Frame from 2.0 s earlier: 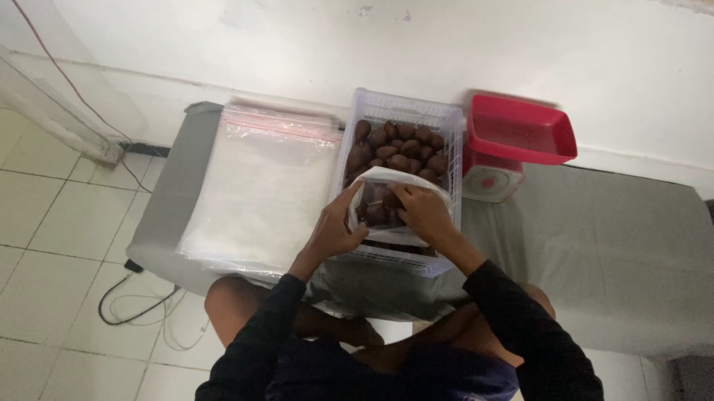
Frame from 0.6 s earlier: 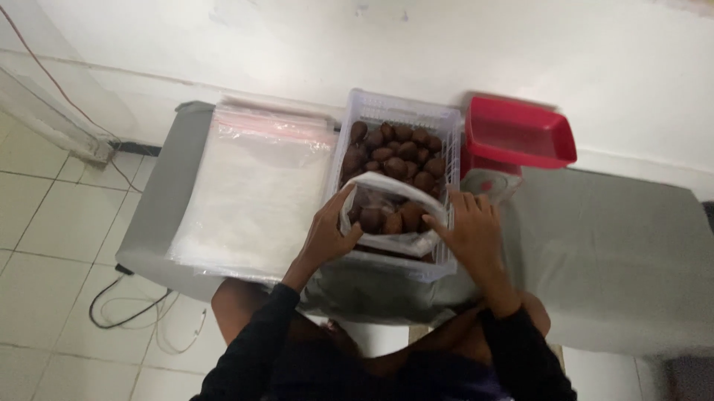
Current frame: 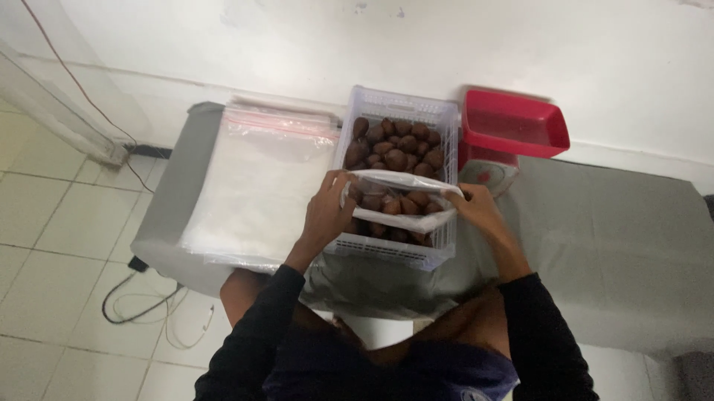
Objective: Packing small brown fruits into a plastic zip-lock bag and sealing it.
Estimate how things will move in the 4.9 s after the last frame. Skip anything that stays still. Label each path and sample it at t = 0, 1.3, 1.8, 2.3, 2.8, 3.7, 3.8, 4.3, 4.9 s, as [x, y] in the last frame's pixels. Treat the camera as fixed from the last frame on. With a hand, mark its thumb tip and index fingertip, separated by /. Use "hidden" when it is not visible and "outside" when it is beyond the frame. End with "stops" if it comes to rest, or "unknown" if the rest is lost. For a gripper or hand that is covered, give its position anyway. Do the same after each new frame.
left hand: [349, 197]/[359, 180] [345, 183]/[350, 192] [345, 193]/[338, 188] [326, 194]/[329, 187] [335, 189]/[331, 188] [342, 186]/[339, 186] [349, 185]/[345, 184] [343, 188]/[337, 180] [333, 184]/[331, 176]
right hand: [444, 191]/[453, 202] [454, 202]/[456, 203] [457, 210]/[467, 213] [466, 213]/[476, 214] [464, 208]/[466, 214] [467, 195]/[467, 198] [464, 195]/[466, 202] [469, 205]/[479, 210] [484, 209]/[486, 208]

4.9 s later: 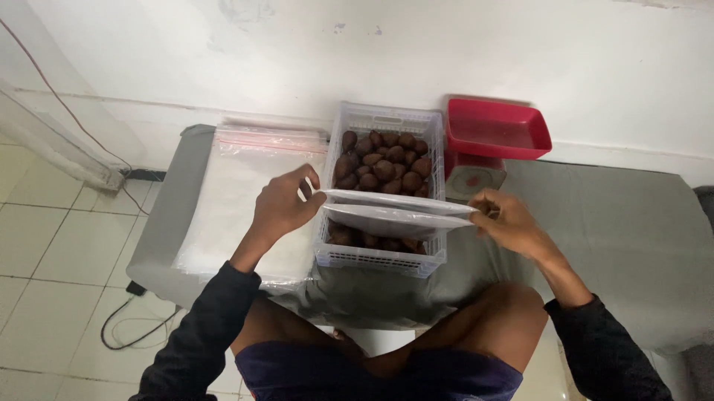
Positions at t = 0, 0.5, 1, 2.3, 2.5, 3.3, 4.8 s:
left hand: [318, 198]/[316, 190] [331, 198]/[328, 208] [315, 194]/[324, 192] [320, 198]/[322, 192] [317, 194]/[321, 189] [312, 187]/[317, 179] [324, 190]/[325, 185]
right hand: [468, 215]/[471, 213] [456, 207]/[454, 213] [474, 195]/[463, 195] [473, 210]/[484, 215] [476, 212]/[484, 215] [485, 211]/[482, 212] [475, 199]/[474, 196]

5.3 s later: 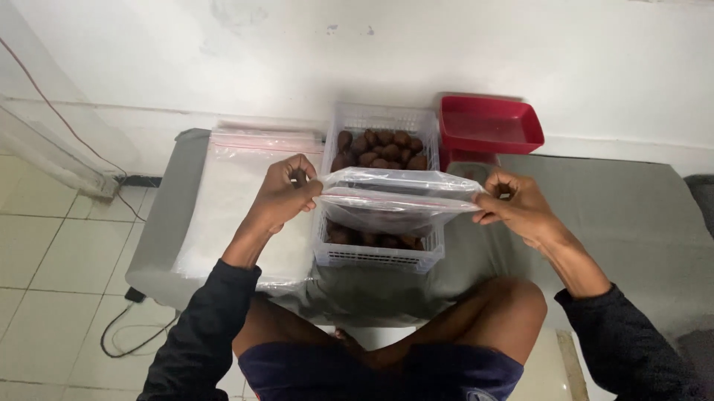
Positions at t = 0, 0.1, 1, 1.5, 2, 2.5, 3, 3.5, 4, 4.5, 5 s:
left hand: [322, 189]/[316, 183] [318, 187]/[316, 178] [328, 176]/[318, 183] [308, 176]/[314, 168] [327, 165]/[318, 164] [314, 166]/[303, 165] [312, 148]/[324, 146] [325, 150]/[316, 162] [310, 160]/[321, 152] [315, 177]/[308, 166] [316, 159]/[312, 159]
right hand: [474, 200]/[485, 202] [476, 201]/[487, 203] [478, 192]/[477, 189] [489, 185]/[479, 183] [478, 185]/[487, 187] [497, 183]/[517, 190] [503, 178]/[503, 186] [488, 178]/[517, 192] [511, 182]/[500, 168] [508, 177]/[500, 188] [489, 181]/[510, 182]

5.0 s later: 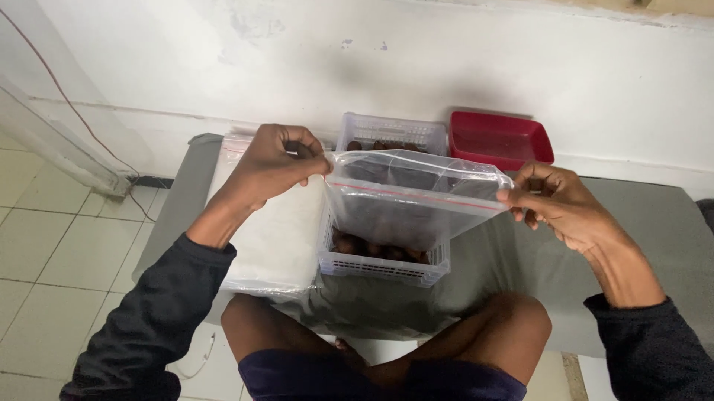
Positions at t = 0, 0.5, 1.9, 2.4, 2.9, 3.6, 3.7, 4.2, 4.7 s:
clear zip-lock bag of brown fruits: [406, 200] [408, 201] [405, 220] [408, 249] [412, 254] stops
left hand: [328, 168]/[323, 168] [321, 154]/[317, 155] [347, 188]/[358, 190] [368, 223]/[370, 219] [361, 242]/[360, 238] [365, 247]/[365, 244] stops
right hand: [497, 196]/[519, 199] [531, 195]/[542, 188] [466, 204]/[484, 160] [402, 232]/[407, 227] [378, 248]/[378, 244] [373, 250]/[374, 246] stops

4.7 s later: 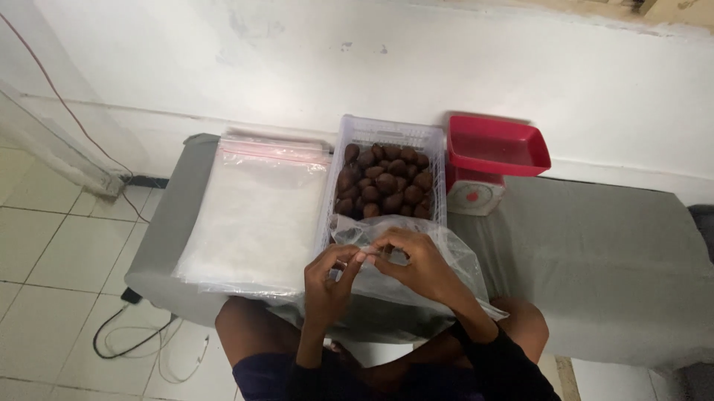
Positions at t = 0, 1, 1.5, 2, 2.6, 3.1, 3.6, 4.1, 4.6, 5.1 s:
right hand: [369, 254]/[368, 254] [363, 261]/[364, 258] [362, 263]/[363, 260] [361, 266]/[365, 262] [371, 261]/[375, 260] [372, 266]/[373, 257] [373, 259]/[376, 258] [372, 257]/[375, 258] [379, 261]/[382, 262] [385, 265]/[390, 270]

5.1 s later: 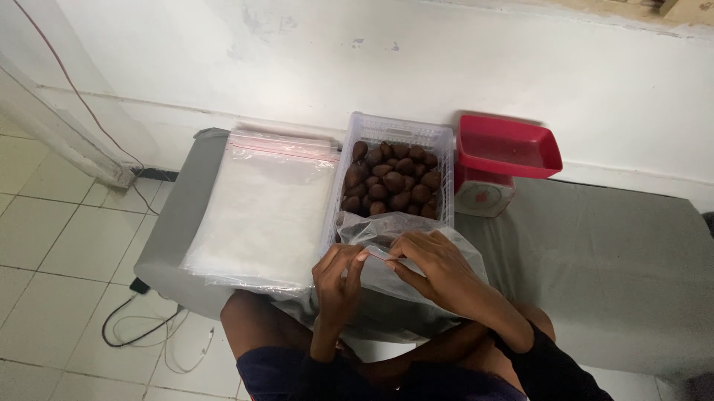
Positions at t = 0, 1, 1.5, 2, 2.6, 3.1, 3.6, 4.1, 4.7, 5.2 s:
clear zip-lock bag of brown fruits: [409, 256] [407, 254] [402, 250] [399, 248] [398, 242] [394, 241] [391, 238] [391, 237] stops
left hand: [363, 248]/[372, 253] [353, 248]/[362, 251] [342, 237]/[354, 243] [330, 226]/[344, 233] [319, 215]/[332, 221] [306, 210]/[319, 217] [298, 203]/[313, 210] [292, 198]/[304, 207] [288, 189]/[304, 197] [290, 185]/[306, 194]
right hand: [390, 263]/[395, 268] [396, 270]/[398, 268] [397, 265]/[406, 274] [407, 262]/[419, 273] [423, 270]/[430, 276] [433, 273]/[440, 280] [443, 267]/[461, 282] [453, 279]/[463, 282] [467, 282]/[476, 288] [475, 282]/[481, 285]

